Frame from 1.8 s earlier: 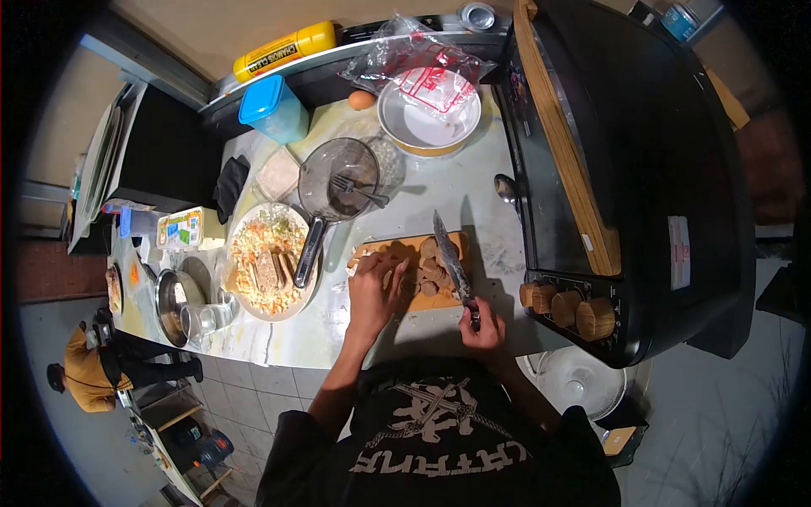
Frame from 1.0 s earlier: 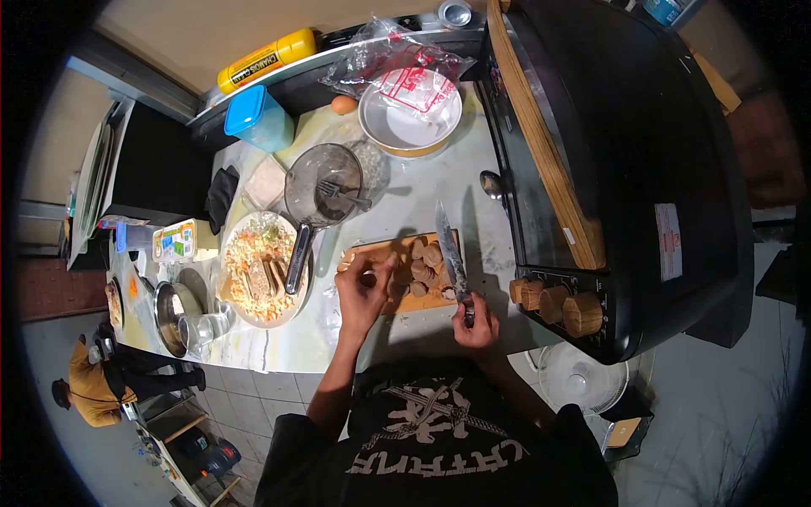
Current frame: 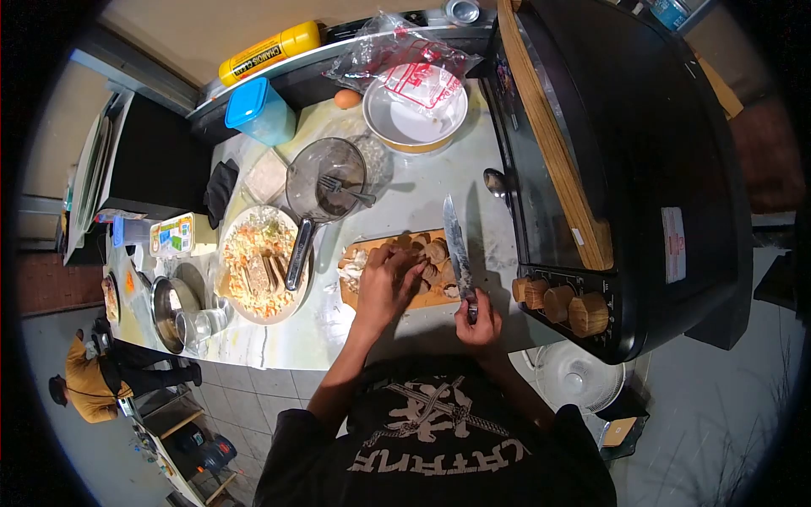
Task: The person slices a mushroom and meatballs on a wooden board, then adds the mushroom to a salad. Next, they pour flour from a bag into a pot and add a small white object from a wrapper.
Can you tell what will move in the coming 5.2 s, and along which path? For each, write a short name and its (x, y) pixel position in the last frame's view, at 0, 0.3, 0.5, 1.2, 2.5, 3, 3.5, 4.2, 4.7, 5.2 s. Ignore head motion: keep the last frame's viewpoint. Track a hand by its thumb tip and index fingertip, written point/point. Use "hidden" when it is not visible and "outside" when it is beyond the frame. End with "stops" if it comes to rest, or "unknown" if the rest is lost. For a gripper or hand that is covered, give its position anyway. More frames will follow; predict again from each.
left hand: (419, 268)/(415, 255) (414, 278)/(411, 262) (413, 277)/(416, 261) (403, 267)/(407, 258) (421, 283)/(415, 270) (422, 281)/(420, 257) (403, 273)/(398, 255) (405, 283)/(404, 259) (423, 282)/(418, 259) (388, 274)/(386, 258)

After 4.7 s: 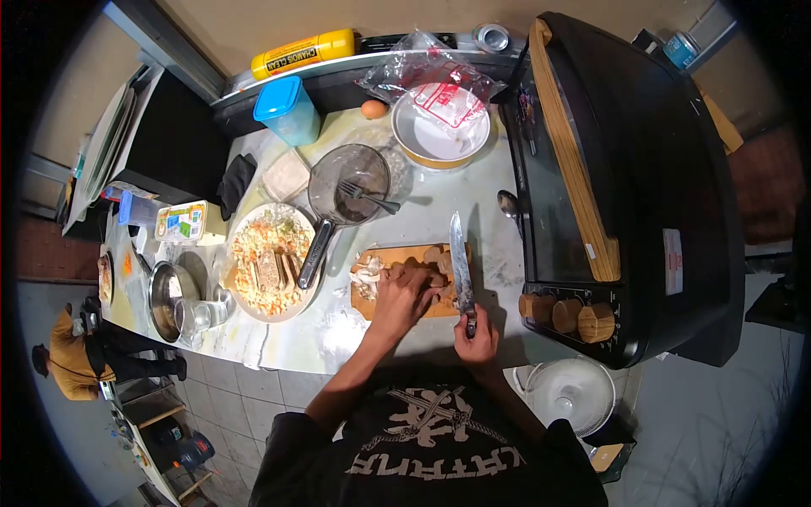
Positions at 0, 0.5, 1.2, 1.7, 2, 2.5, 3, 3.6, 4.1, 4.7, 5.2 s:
kitchen knife with black handle: (463, 274) (459, 274) (466, 272) (469, 270) (465, 272) (465, 274) (463, 275) (462, 274) (461, 274) (454, 279) (416, 322)
brown meatball slice: hidden hidden hidden hidden hidden hidden hidden hidden (410, 254) (391, 264) (345, 296)
left hand: (435, 291)/(432, 269) (402, 280)/(402, 265) (407, 268)/(407, 258) (404, 263)/(407, 252) (407, 269)/(410, 252) (405, 269)/(409, 255) (408, 261)/(402, 255) (411, 272)/(410, 253) (407, 274)/(414, 255) (396, 272)/(396, 258) (344, 303)/(343, 288)
right hand: (462, 318)/(473, 301) (458, 319)/(469, 303) (463, 315)/(473, 302) (463, 316)/(473, 303) (462, 316)/(472, 303) (460, 319)/(470, 306) (457, 322)/(468, 308) (458, 321)/(468, 308) (457, 321)/(466, 308) (455, 325)/(464, 311) (451, 354)/(447, 343)

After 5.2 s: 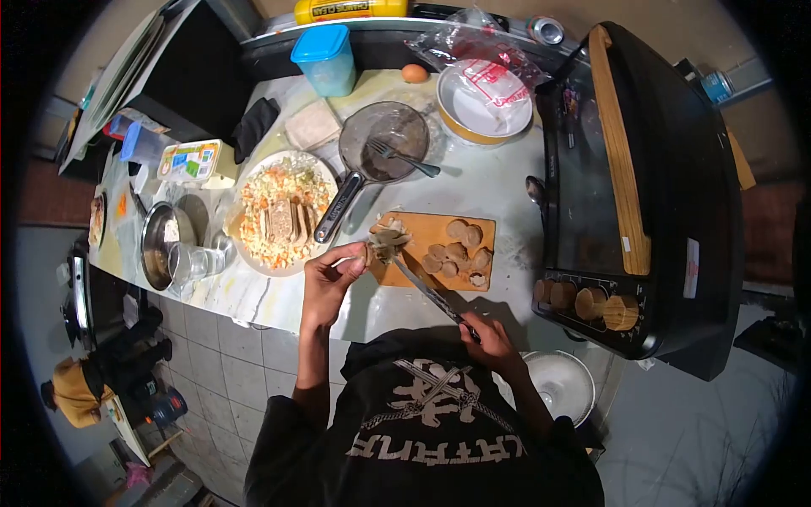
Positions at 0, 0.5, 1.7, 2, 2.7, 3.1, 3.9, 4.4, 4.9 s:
kitchen knife with black handle: (431, 293) (445, 289) (448, 283) (468, 274) (477, 269) (481, 266) (502, 253) (497, 249) (482, 266)
brown meatball slice: (367, 255) (407, 270) (410, 272) (426, 254) (443, 249) stops
left hand: (365, 263)/(365, 247) (404, 282)/(403, 262) (410, 285)/(410, 271) (424, 266)/(421, 249) (447, 265)/(447, 237) (436, 266)/(448, 240) (436, 279)/(437, 246) (395, 271)/(403, 268) (328, 284)/(324, 266)
right hand: (462, 329)/(459, 318) (470, 325)/(468, 310) (466, 326)/(469, 315) (475, 317)/(479, 308) (478, 314)/(484, 303) (481, 312)/(488, 297) (499, 296)/(512, 280) (494, 296)/(511, 274) (440, 310)/(441, 293)

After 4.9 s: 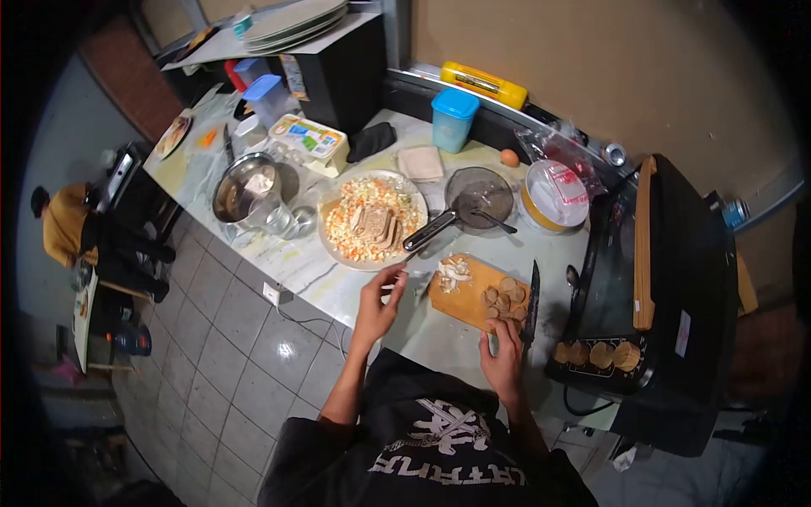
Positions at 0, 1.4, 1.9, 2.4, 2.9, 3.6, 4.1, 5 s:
small gray saucepan with a fork inside: (476, 199) (476, 199) (476, 199) (476, 199) (477, 198) (464, 184) (259, 260) (148, 281)
left hand: (405, 280)/(406, 267) (390, 232)/(369, 203) (391, 238)/(371, 201) (391, 235)/(368, 201) (363, 250)/(360, 230) (306, 319)/(320, 318) (238, 333)/(262, 324) (154, 314)/(162, 314)
right hand: (484, 335)/(491, 321) (413, 309)/(411, 295) (395, 280)/(397, 266) (417, 241)/(417, 250) (431, 222)/(430, 226) (419, 234)/(416, 235) (261, 346)/(258, 339) (157, 338)/(163, 335)

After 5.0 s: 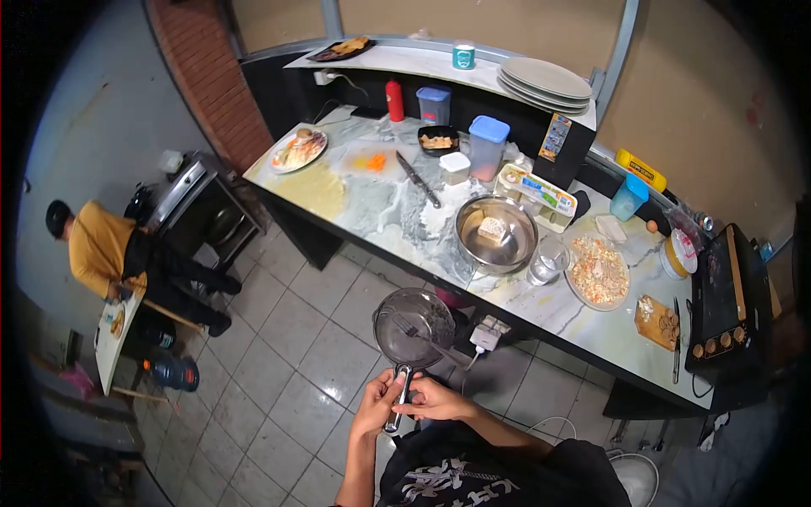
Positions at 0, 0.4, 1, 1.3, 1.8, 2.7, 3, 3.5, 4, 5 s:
small gray saucepan with a fork inside: (413, 331) (398, 236) (405, 199) (408, 202) (404, 189) stops
clear plastic bag of flour: hidden hidden (503, 137) (510, 139) (520, 141) (399, 106) (335, 140) (318, 169) (328, 166) (334, 156)
left hand: (403, 376)/(412, 375) (377, 273)/(387, 276) (376, 222)/(381, 231) (381, 220)/(382, 231) (377, 205)/(380, 213) (359, 142)/(373, 146) (343, 152)/(355, 148) (319, 172)/(324, 171) (334, 176)/(346, 173) (334, 174)/(342, 170)
right hand: (397, 408)/(397, 402) (406, 298)/(413, 296) (491, 169)/(493, 167) (519, 158)/(526, 146) (530, 153)/(534, 144) (436, 101)/(440, 98) (351, 138)/(356, 133) (333, 163)/(340, 159) (345, 181)/(350, 178) (341, 174)/(350, 170)

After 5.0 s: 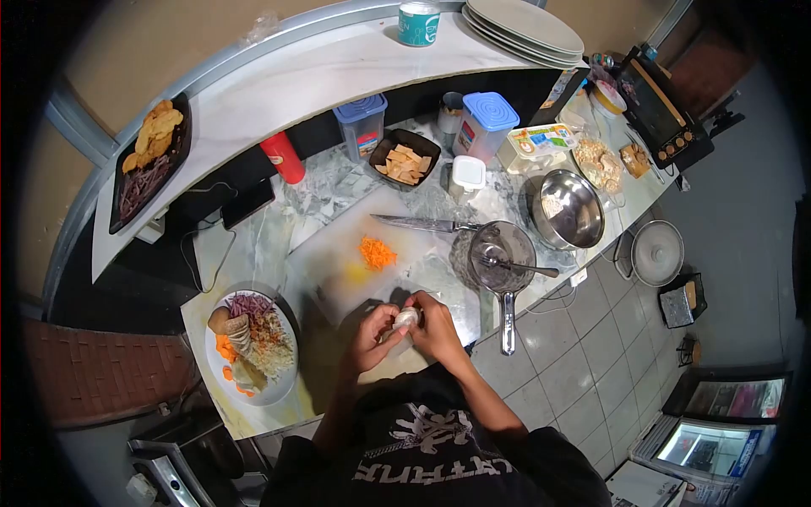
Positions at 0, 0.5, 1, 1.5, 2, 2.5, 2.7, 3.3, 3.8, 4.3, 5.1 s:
clear plastic bag of flour: (405, 321) (412, 325) (415, 328) (439, 327) (423, 319) (416, 319) (413, 314) (450, 329) (441, 320) (457, 296) (466, 285)
left hand: (404, 332)/(402, 316) (408, 326)/(403, 319) (407, 336)/(414, 308) (427, 334)/(417, 318) (405, 298)/(416, 301) (408, 279)/(410, 279) (412, 286)/(416, 282) (430, 303)/(432, 303) (421, 306)/(420, 304) (434, 291)/(432, 288) (418, 275)/(414, 263)
right hand: (408, 321)/(412, 306) (415, 322)/(419, 318) (434, 309)/(443, 310) (437, 315)/(451, 304) (433, 323)/(440, 300) (463, 313)/(468, 329) (461, 330)/(462, 335) (441, 317)/(444, 313) (456, 308)/(458, 304) (452, 307)/(453, 289) (490, 297)/(480, 292)

